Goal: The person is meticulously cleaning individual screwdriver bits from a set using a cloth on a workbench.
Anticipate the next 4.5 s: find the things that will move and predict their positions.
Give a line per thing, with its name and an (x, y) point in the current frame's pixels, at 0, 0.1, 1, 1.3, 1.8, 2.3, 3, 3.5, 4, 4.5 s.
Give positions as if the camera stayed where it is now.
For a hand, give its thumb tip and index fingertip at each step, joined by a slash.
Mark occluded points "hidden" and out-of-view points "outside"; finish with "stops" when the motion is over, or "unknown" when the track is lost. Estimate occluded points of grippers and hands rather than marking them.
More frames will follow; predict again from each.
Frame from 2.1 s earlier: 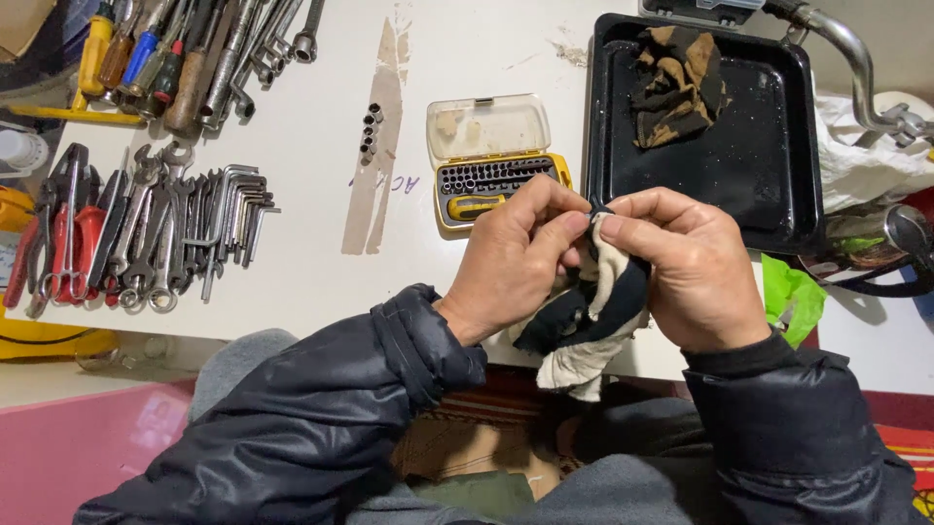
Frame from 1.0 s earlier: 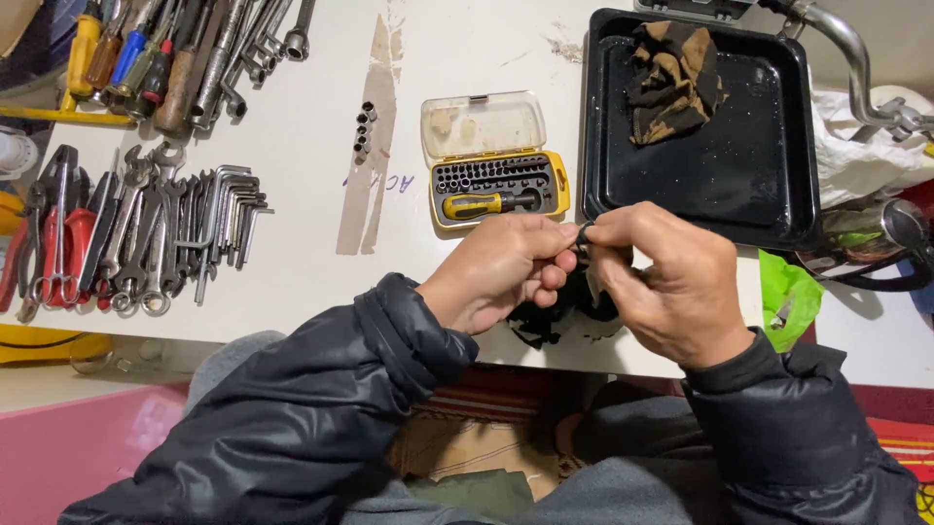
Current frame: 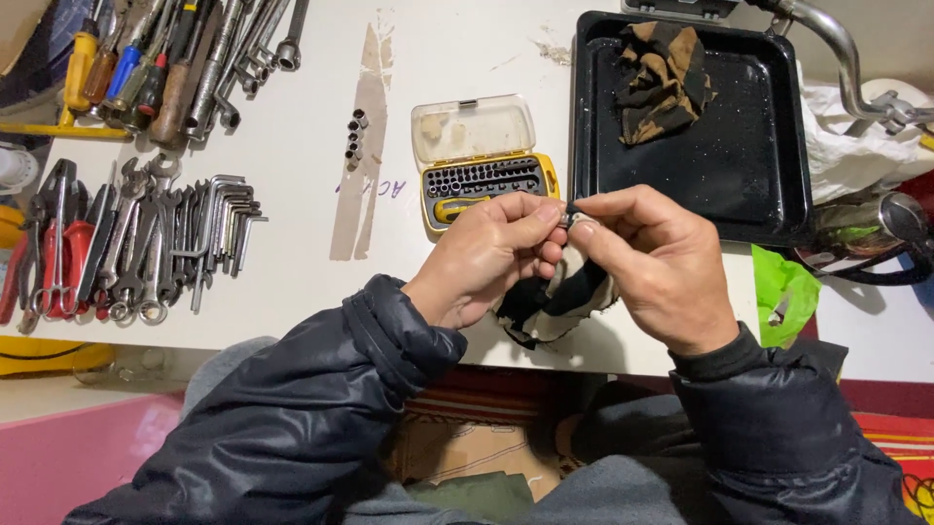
black and cream striped cloth: (562, 292) (563, 294) (569, 298) (570, 301) (567, 308) (573, 307) (576, 305) (575, 305) (571, 308) (562, 309)
small silver socket bit: (566, 219) (571, 224) (580, 227) (581, 234) (581, 233) (581, 231) (590, 234) (579, 230) (573, 247) (570, 247)
left hand: (550, 209)/(564, 218) (558, 221)/(566, 224) (565, 222)/(572, 229) (566, 236)/(572, 241) (569, 242)/(563, 262) (569, 227)/(576, 238) (575, 231)/(577, 245) (562, 226)/(576, 234) (564, 235)/(546, 278) (567, 227)/(555, 274)
right hand: (582, 237)/(578, 215) (593, 237)/(584, 220) (601, 245)/(597, 231) (593, 253)/(590, 231) (593, 261)/(593, 240) (606, 255)/(597, 217) (605, 250)/(596, 239) (602, 245)/(594, 234) (594, 258)/(587, 246) (590, 254)/(586, 241)

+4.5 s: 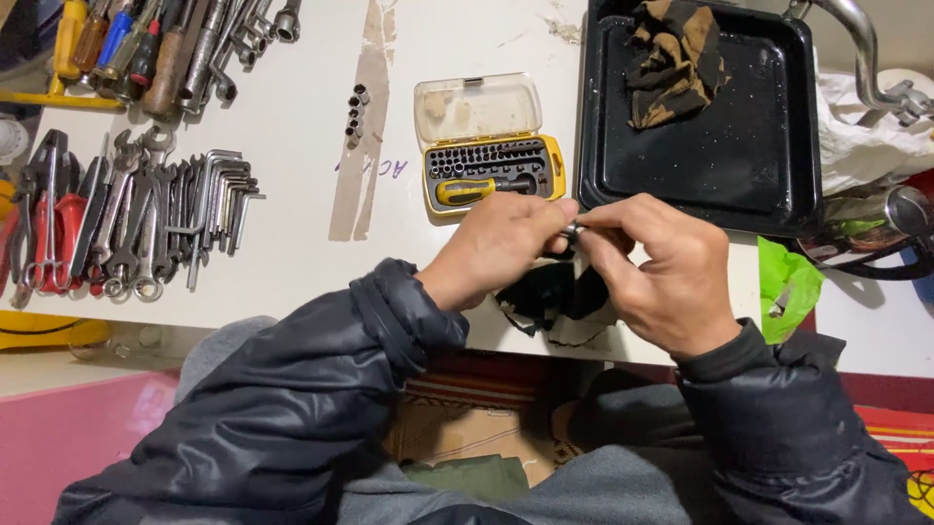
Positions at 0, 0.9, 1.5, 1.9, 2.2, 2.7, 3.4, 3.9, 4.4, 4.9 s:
black and cream striped cloth: (563, 295) (565, 293) (562, 289) (561, 289) (564, 289) (562, 284) (563, 284) (567, 280) (581, 260) (579, 272)
small silver socket bit: (571, 230) (569, 220) (574, 212) (577, 206) (579, 202) (564, 206) hidden hidden (581, 208) (584, 214)
left hand: (567, 210)/(556, 259) (564, 197)/(561, 249) (568, 207)/(570, 233) (570, 198)/(557, 248) (567, 207)/(570, 246) (561, 215)/(570, 237) (565, 210)/(571, 244) (570, 213)/(572, 246) (569, 213)/(576, 229) (579, 227)/(581, 231)
right hand: (592, 237)/(586, 224) (592, 235)/(586, 224) (596, 232)/(591, 210) (592, 233)/(589, 212) (602, 217)/(598, 201) (589, 230)/(581, 206) (587, 226)/(577, 207) (601, 225)/(581, 200) (634, 195)/(610, 180) (612, 201)/(594, 194)

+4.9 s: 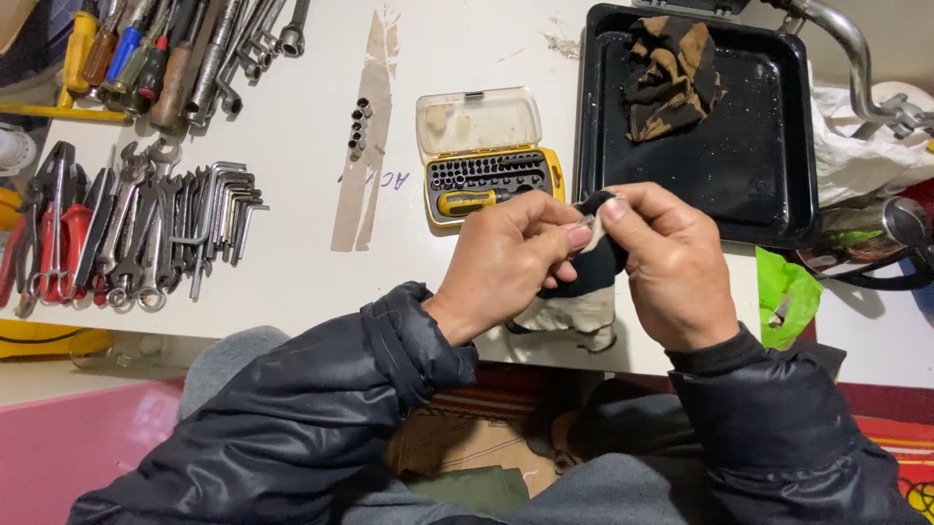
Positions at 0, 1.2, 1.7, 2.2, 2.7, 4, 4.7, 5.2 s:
black and cream striped cloth: (581, 280) (583, 282) (583, 283) (579, 271) (580, 268) (576, 296) (577, 304) (589, 303)
small silver socket bit: (587, 223) (575, 231) (597, 238) (562, 197) hidden hidden hidden hidden
left hand: (581, 236)/(583, 239) (582, 237)/(580, 224) (590, 250)/(588, 237) (554, 217)/(554, 210) (573, 227)/(579, 234) (572, 233)/(561, 251) (574, 233)/(574, 263) (579, 232)/(561, 247)
right hand: (614, 210)/(597, 203) (602, 218)/(599, 218) (620, 200)/(615, 191) (615, 270)/(604, 260) (613, 250)/(607, 229) (598, 247)/(593, 229) (606, 249)/(615, 245) (610, 243)/(619, 242)

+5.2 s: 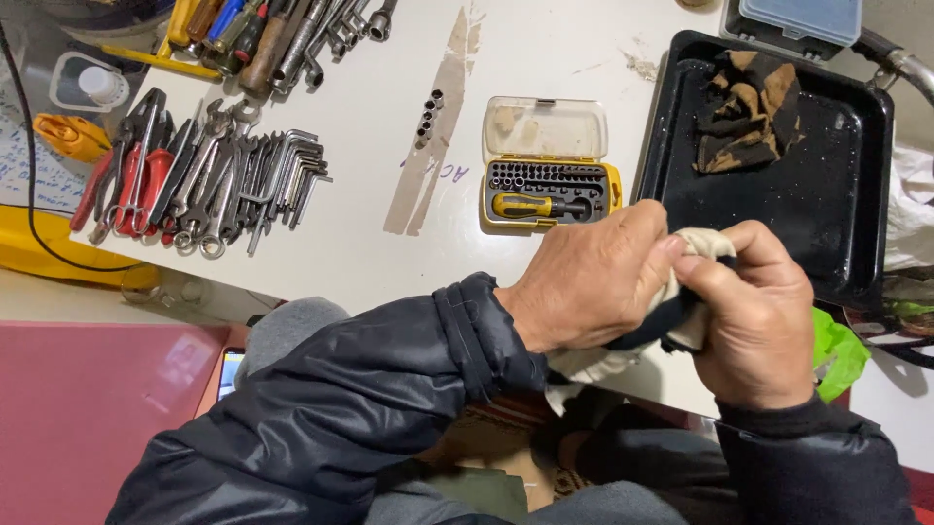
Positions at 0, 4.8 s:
left hand: (671, 244)/(644, 255) (330, 380)/(311, 375)

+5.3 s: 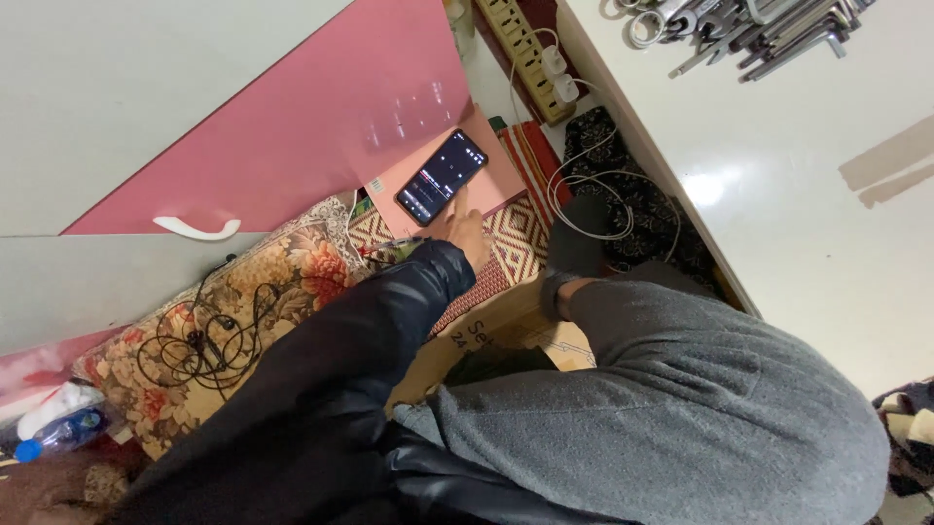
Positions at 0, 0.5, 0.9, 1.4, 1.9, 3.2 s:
left hand: (488, 241)/(476, 229) (832, 266)/(828, 264) outside outside outside outside

